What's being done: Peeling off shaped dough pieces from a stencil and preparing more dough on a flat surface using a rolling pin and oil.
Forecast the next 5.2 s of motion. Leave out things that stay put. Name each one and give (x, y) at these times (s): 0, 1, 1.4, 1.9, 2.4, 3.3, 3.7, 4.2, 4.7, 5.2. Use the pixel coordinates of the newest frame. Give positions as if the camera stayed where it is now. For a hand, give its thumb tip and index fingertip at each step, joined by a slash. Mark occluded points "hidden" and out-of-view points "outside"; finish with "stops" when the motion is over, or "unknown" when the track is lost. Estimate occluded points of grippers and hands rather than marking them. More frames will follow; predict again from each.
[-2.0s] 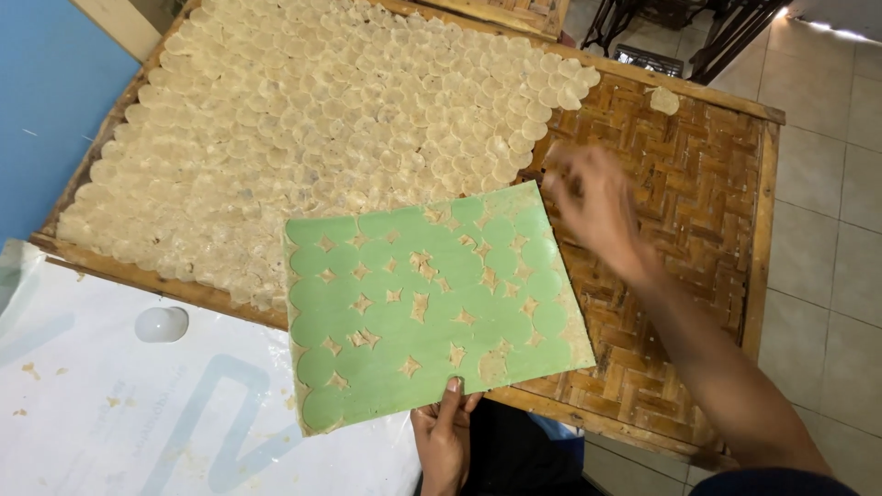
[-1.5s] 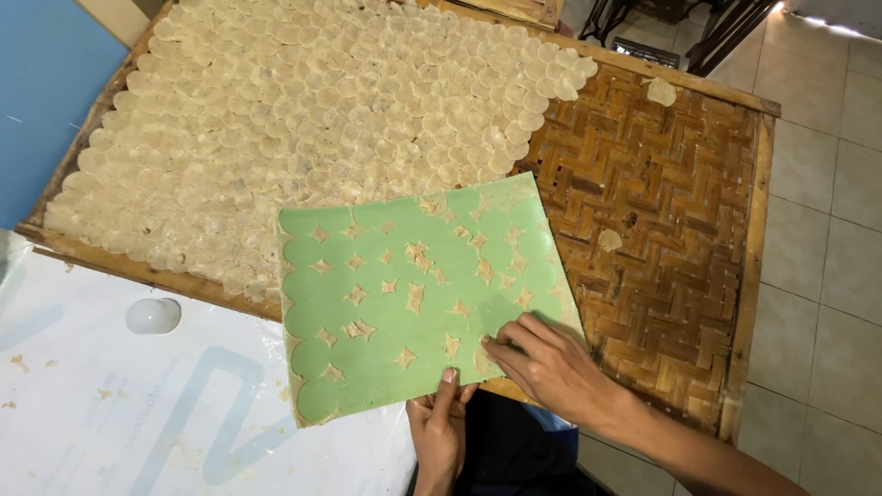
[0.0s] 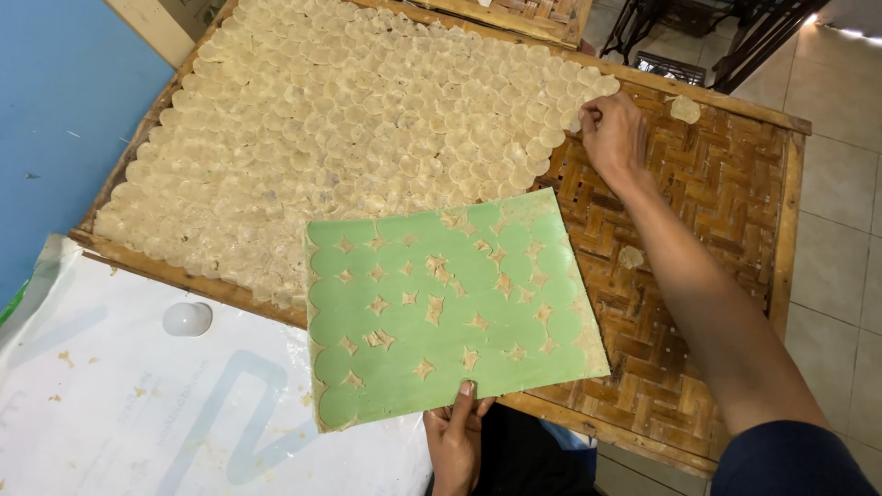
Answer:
green plastic sheet: (449, 309) (450, 307) (452, 308) (453, 309) (453, 309) (455, 312) (452, 311) (451, 310) (449, 314) (407, 416)
pale round dough piece: (521, 212) (518, 208) (518, 208) (517, 207) (515, 207) (573, 142) (571, 144) (571, 142) outside outside
left hand: (466, 389)/(472, 374) (467, 387)/(466, 368) (468, 387)/(469, 370) (468, 386)/(475, 372) (469, 387)/(475, 373) (470, 389)/(474, 373) (467, 389)/(476, 376) (466, 388)/(474, 375) (464, 391)/(462, 369) (419, 492)/(424, 459)
right hand: (587, 115)/(585, 108) (523, 208)/(521, 206) (520, 207)/(521, 203) (520, 209)/(523, 204) (520, 209)/(519, 203) (580, 136)/(581, 129) (584, 134)/(576, 127) (578, 127)/(590, 126) (613, 122)/(620, 123) (497, 260)/(507, 278)

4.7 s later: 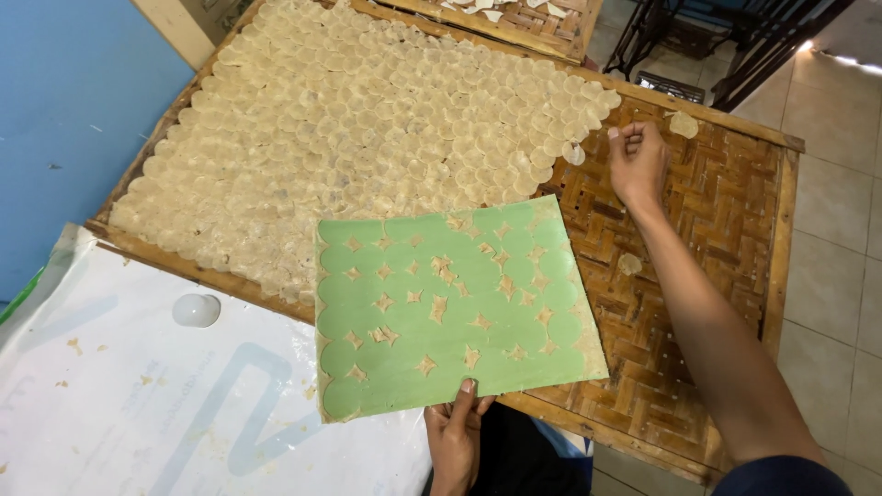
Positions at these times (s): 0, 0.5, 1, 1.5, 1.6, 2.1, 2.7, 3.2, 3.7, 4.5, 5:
green plastic sheet: (455, 309) (412, 402) outside outside outside outside outside outside outside outside outside
small white round cutter: (196, 310) (196, 310) (196, 310) (234, 361) (224, 367) (299, 487) outside outside outside outside outside
clump of dough scraps: (446, 273) (446, 273) (446, 273) (446, 273) (446, 273) (446, 273) (446, 273) (446, 273) (446, 273) (446, 273) (287, 475)
left hand: (466, 387)/(464, 367) (420, 483)/(425, 451) outside outside outside outside outside outside outside outside outside
right hand: (614, 136)/(621, 137) (502, 257)/(511, 275) outside/(275, 485) (253, 359)/(234, 327) (242, 370)/(233, 333) (324, 479)/(320, 429) outside/(292, 444) outside outside outside/(280, 493) outside

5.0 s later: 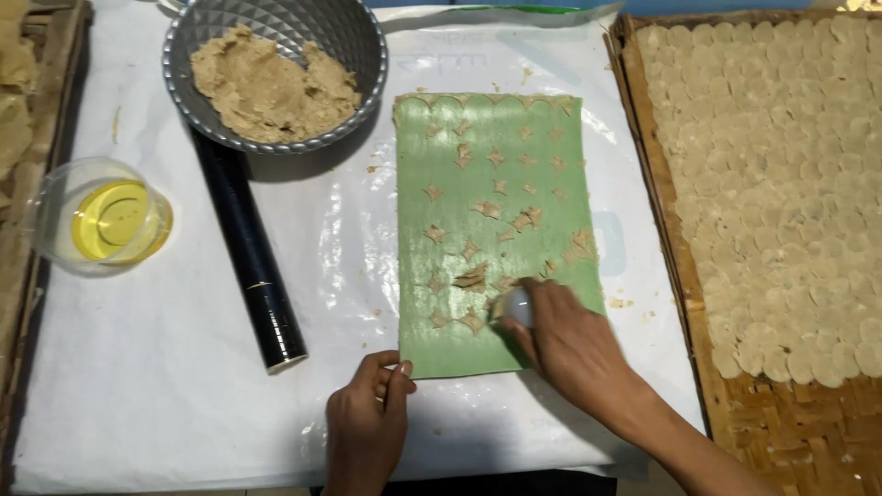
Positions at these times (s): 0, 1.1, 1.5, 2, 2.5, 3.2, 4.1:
small white round cutter: (517, 306) (498, 271) (572, 316) (539, 256) (594, 224) (576, 240) (622, 319)
clump of dough scraps: (482, 282) (467, 244) (464, 254) (481, 242) stops
left hand: (403, 373)/(401, 364) (404, 361)/(403, 358) (409, 335)/(405, 316) (423, 361)/(411, 346) (431, 369)/(427, 350) (429, 368)/(415, 328) (432, 376)/(411, 321)
right hand: (508, 320)/(531, 288) (493, 278)/(509, 247) (561, 325)/(591, 296) (527, 269)/(549, 246) (573, 228)/(603, 232) (561, 248)/(576, 235) (605, 331)/(621, 294)

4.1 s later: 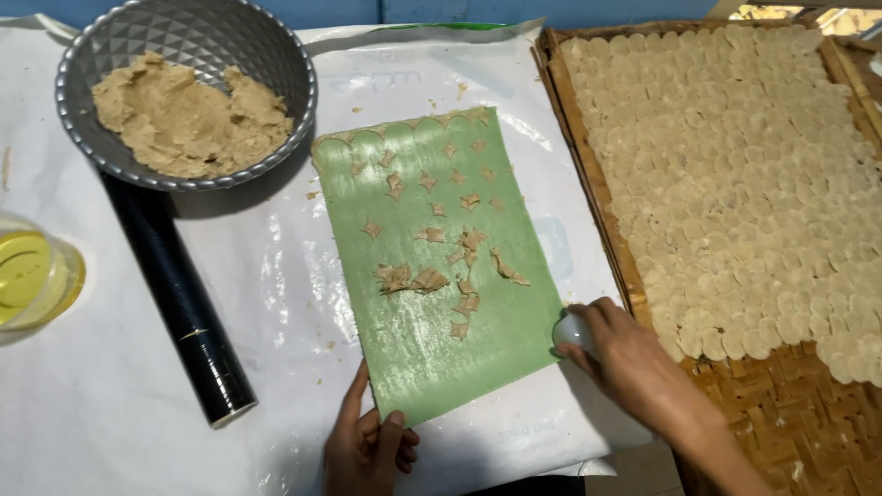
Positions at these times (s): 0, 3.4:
small white round cutter: (573, 333) (432, 224)
clump of dough scraps: (430, 280) (425, 339)
right hand: (560, 347)/(570, 307) (435, 244)/(428, 205)

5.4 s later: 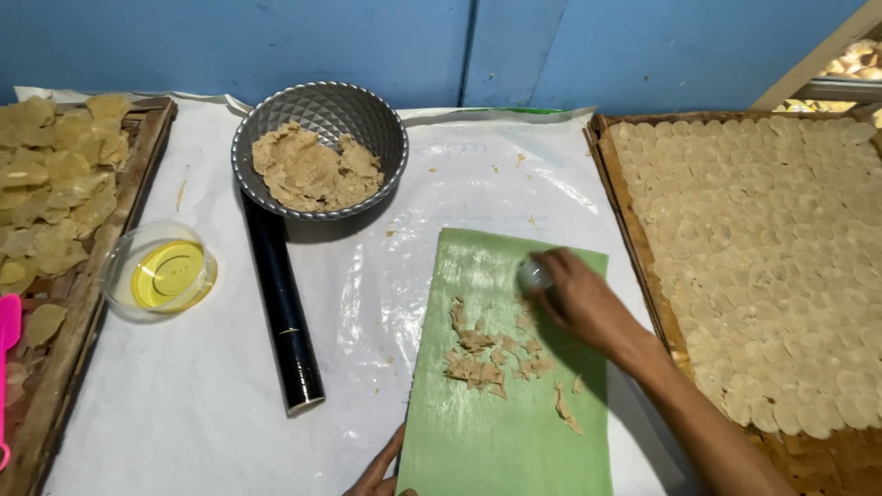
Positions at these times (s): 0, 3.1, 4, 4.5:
green plastic sheet: (510, 365) (547, 350) stops
small white round cutter: (535, 276) (719, 276) (718, 283) (718, 283)
clump of dough scraps: (485, 358) (485, 358) (502, 284) (503, 304)
left hand: (411, 489)/(406, 427) (430, 445)/(417, 410) (332, 386)/(275, 353) (328, 389)/(270, 353)
right hand: (532, 298)/(530, 258) (688, 286)/(723, 253) (504, 290)/(510, 271) (563, 343)/(580, 339)

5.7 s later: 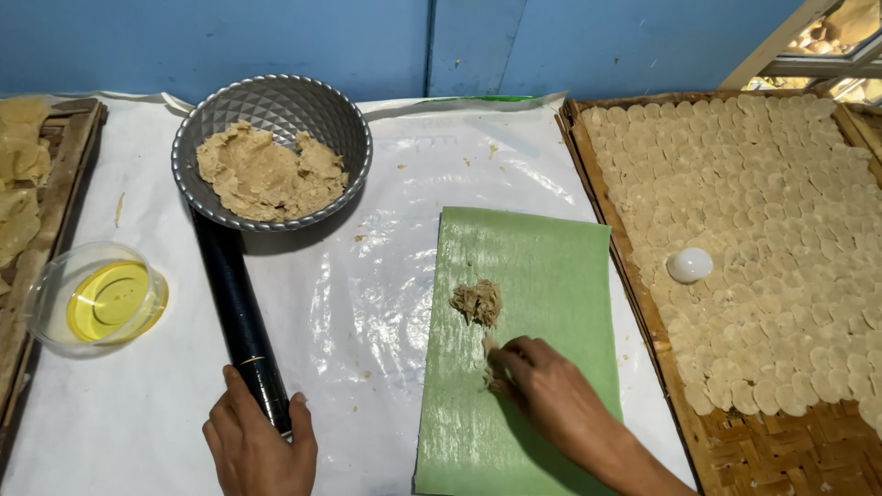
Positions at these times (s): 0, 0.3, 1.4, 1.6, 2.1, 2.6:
green plastic sheet: (522, 353) (522, 353) (522, 353) (524, 349) (525, 377) (525, 377)
black rolling pin: (240, 327) (240, 327) (250, 353) (250, 396) (425, 374) (453, 357)
left hand: (297, 405)/(230, 371) (296, 417)/(231, 377) (285, 398)/(214, 381) (306, 490)/(276, 440) (384, 419)/(391, 357) (440, 394)/(417, 344)
right hand: (494, 373)/(495, 355) (494, 333)/(491, 332) (511, 224)/(514, 204) (510, 233)/(509, 214) (546, 250)/(533, 256) (497, 341)/(492, 293)

